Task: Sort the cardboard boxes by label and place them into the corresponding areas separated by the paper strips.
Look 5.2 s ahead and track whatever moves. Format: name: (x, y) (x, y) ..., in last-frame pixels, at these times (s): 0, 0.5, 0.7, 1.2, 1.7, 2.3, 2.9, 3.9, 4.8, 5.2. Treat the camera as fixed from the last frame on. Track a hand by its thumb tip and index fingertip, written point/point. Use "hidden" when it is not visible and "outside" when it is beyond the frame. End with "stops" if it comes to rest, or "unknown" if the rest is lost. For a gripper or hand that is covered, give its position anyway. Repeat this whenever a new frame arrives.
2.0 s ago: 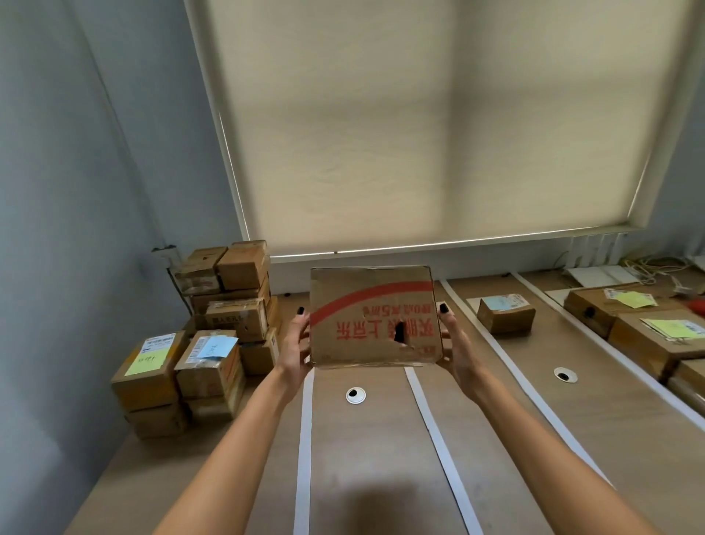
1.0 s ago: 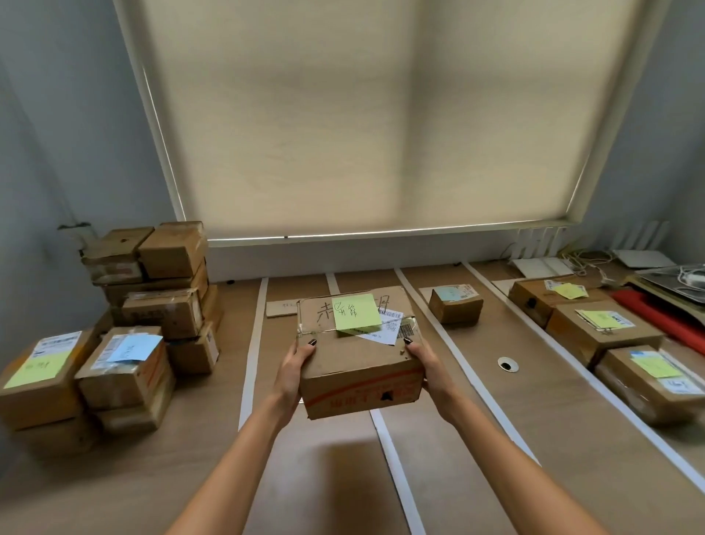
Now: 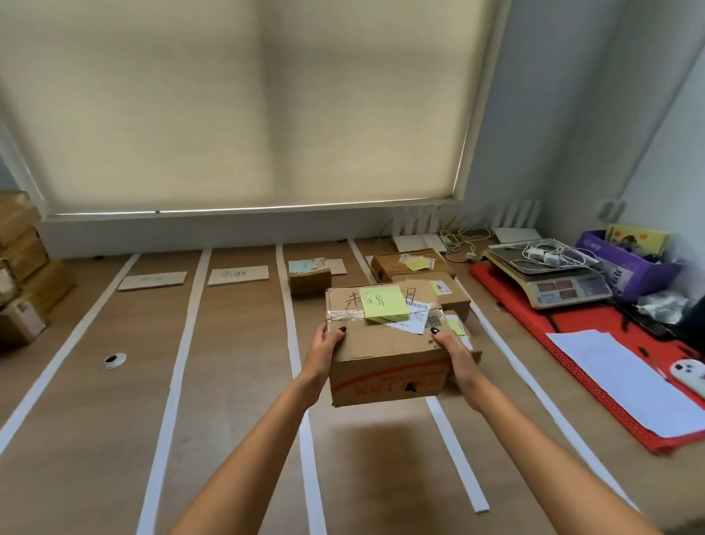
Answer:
large cardboard box with red stripe and green note: (387, 343) (501, 381) (512, 397) (489, 393) (483, 388) stops
left hand: (341, 329)/(340, 322) (474, 369)/(461, 363) (494, 383)/(471, 379) (471, 383)/(470, 375) (460, 361)/(435, 349) (340, 319)/(315, 291) (160, 336)/(140, 308) outside outside outside
right hand: (433, 330)/(424, 329) (571, 373)/(553, 369) (582, 386)/(568, 384) (548, 381)/(537, 375) (544, 362)/(545, 344) (414, 323)/(426, 290) (221, 323)/(239, 285) outside outside outside

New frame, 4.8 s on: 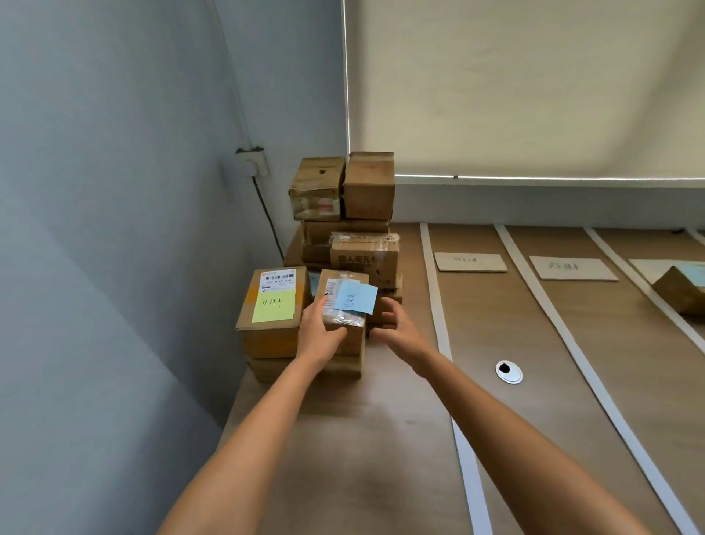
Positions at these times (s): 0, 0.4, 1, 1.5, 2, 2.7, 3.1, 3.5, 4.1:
small clear-taped cardboard box with blue note: (343, 307) (352, 309) (502, 359) outside outside outside outside stops
left hand: (345, 328)/(327, 294) (346, 315)/(324, 293) (510, 362)/(474, 346) outside/(691, 357) outside outside outside outside outside
right hand: (365, 332)/(380, 299) (345, 320)/(380, 299) (550, 371)/(533, 359) outside outside outside outside outside outside

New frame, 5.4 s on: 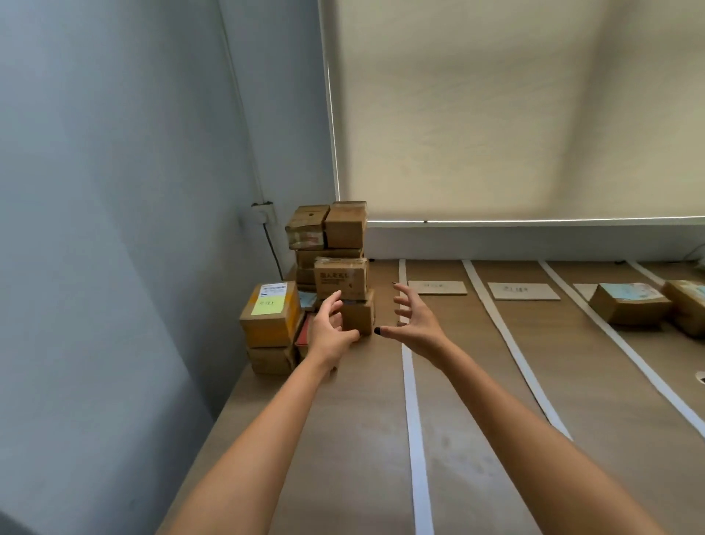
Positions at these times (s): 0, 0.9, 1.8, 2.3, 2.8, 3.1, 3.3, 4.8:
orange-taped cardboard box with yellow note: (271, 313) (280, 317) (285, 326) (297, 285) (390, 283) (463, 280) (495, 282) (531, 319)
left hand: (360, 332)/(341, 291) (250, 314)/(242, 294) (255, 309)/(252, 304) (267, 281)/(257, 268) (382, 285)/(363, 264) (472, 284)/(445, 261) (501, 284)/(475, 261) (533, 316)/(515, 300)
right hand: (373, 328)/(392, 285) (272, 316)/(291, 293) (280, 310)/(293, 298) (276, 289)/(304, 264) (392, 289)/(421, 265) (480, 288)/(507, 259) (513, 289)/(542, 263) (543, 318)/(552, 307)

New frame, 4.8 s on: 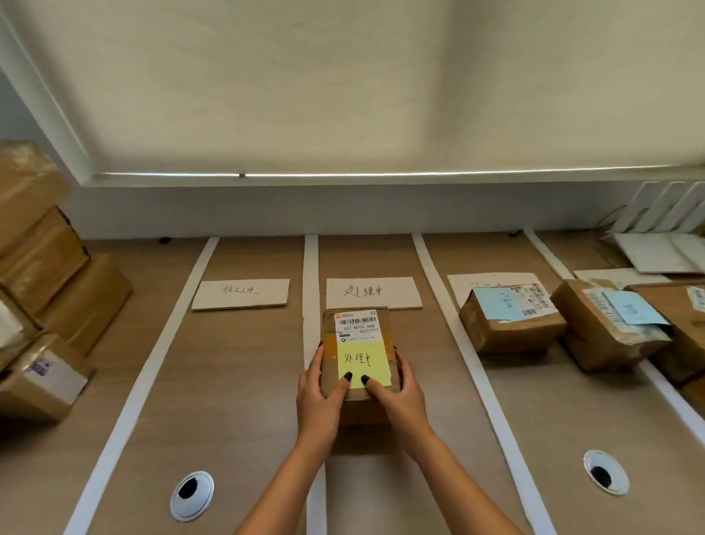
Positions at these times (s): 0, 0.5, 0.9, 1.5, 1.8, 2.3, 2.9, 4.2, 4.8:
orange-taped cardboard box with yellow note: (360, 362) (357, 339) stops
left hand: (345, 376)/(322, 343) (343, 350)/(323, 323) (331, 383)/(298, 333) outside unknown
right hand: (361, 381)/(386, 349) (362, 355)/(387, 329) (361, 408)/(393, 348) outside unknown

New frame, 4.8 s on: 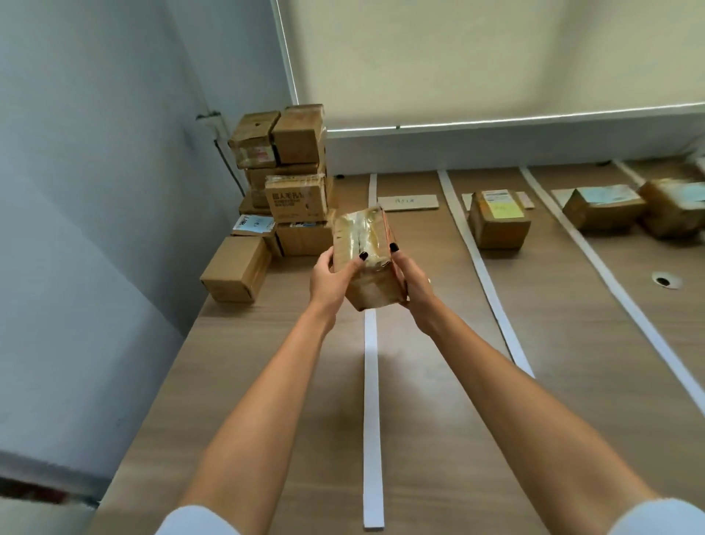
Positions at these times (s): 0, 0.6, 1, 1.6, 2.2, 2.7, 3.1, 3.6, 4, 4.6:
small red-printed cardboard box with yellow note: (367, 258) (408, 261) (458, 275) (521, 272) (413, 232) (395, 215) stops
left hand: (363, 257)/(344, 245) (397, 268)/(388, 259) (442, 275)/(430, 255) (519, 271)/(490, 260) (402, 239)/(394, 233) (382, 217)/(377, 212) (390, 213)/(376, 205) (432, 208)/(409, 189) (463, 249)/(434, 218) (367, 264)/(343, 233)
right hand: (389, 251)/(375, 258) (445, 273)/(441, 251) (481, 267)/(464, 267) (555, 261)/(545, 254) (426, 237)/(431, 223) (407, 226)/(413, 212) (417, 219)/(426, 201) (442, 210)/(457, 178) (468, 246)/(483, 200) (377, 272)/(390, 226)

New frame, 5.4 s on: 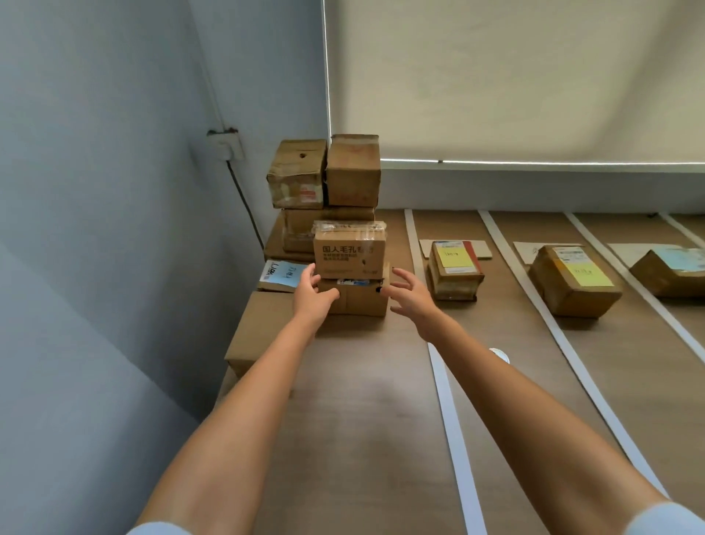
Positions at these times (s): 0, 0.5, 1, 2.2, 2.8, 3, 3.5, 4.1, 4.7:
flat cardboard box with black Chinese print and blue note: (349, 249) (350, 250) (350, 247) (406, 333) (412, 361) (417, 380) (487, 376) outside outside
left hand: (338, 291)/(314, 263) (332, 273)/(313, 253) (329, 266)/(317, 243) (356, 315)/(350, 322) (380, 356)/(366, 312) (393, 351)/(390, 315) (458, 354)/(443, 321) (702, 372)/(659, 341) outside
right hand: (377, 290)/(392, 270) (371, 278)/(389, 258) (366, 247)/(375, 242) (462, 312)/(451, 323) (460, 394)/(469, 355) (456, 410)/(476, 368) (532, 398)/(545, 368) outside outside

